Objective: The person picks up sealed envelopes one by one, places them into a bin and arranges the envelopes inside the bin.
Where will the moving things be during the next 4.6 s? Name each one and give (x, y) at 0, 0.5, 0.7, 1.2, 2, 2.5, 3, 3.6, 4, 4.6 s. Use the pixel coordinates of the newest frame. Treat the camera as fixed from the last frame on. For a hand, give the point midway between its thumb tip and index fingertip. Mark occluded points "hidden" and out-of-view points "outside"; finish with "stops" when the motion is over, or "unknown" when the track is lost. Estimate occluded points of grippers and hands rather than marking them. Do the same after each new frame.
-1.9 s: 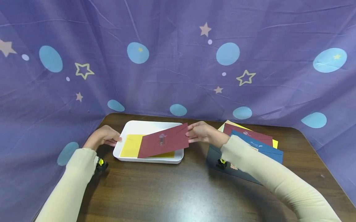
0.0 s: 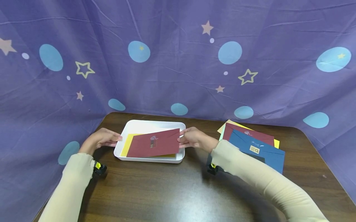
dark red envelope: (155, 143) (153, 143) (152, 145) (151, 146) stops
right hand: (173, 139) (174, 139) (173, 140) (172, 143) (171, 143) (173, 144) (173, 143) (172, 143) (179, 137) (205, 136)

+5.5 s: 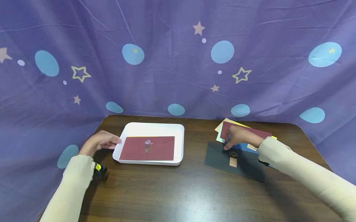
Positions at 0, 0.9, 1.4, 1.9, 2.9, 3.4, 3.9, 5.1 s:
dark green envelope: (234, 162) (234, 162) (234, 162) (235, 164) (229, 163) (229, 163) (229, 163) (221, 153)
right hand: (221, 146) (227, 151) (228, 153) (228, 155) (227, 154) (229, 155) (227, 153) (232, 142)

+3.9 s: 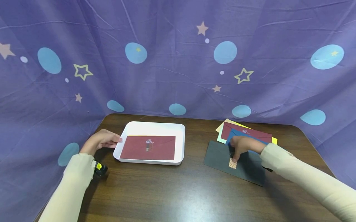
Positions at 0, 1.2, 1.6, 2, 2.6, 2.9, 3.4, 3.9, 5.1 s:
dark green envelope: (234, 162) (230, 153) (228, 150) (224, 145) (215, 135) (213, 132) (204, 124) (192, 116) (168, 121)
right hand: (228, 153) (233, 142) (229, 138) (227, 134) (220, 126) (218, 123) (210, 117) (199, 110) (176, 116)

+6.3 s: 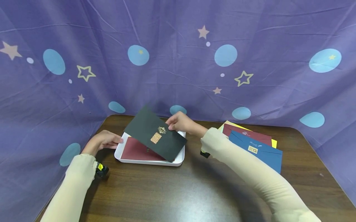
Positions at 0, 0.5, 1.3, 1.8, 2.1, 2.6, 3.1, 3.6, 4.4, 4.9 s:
dark green envelope: (156, 134) (157, 140) (158, 143) (154, 146) (153, 148) (152, 150) stops
right hand: (163, 127) (161, 131) (170, 138) (167, 137) (166, 138) (165, 139) (165, 140) (164, 140) (164, 139) (174, 130)

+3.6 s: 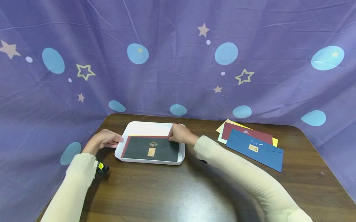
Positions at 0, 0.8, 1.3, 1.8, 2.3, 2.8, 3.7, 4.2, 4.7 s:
right hand: (165, 139) (164, 138) (174, 129) (201, 123) (224, 127) (240, 132) (252, 142) (256, 145) (255, 146)

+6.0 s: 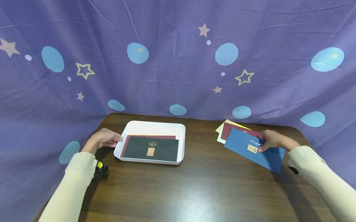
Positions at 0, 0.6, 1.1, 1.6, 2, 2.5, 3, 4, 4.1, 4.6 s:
blue envelope: (254, 150) (254, 149) (252, 148) (249, 144) (245, 141) (235, 135) (220, 133) (195, 142) (193, 143) (190, 145)
right hand: (256, 147) (266, 144) (263, 144) (258, 139) (255, 137) (245, 132) (231, 130) (204, 135) (202, 135) (199, 135)

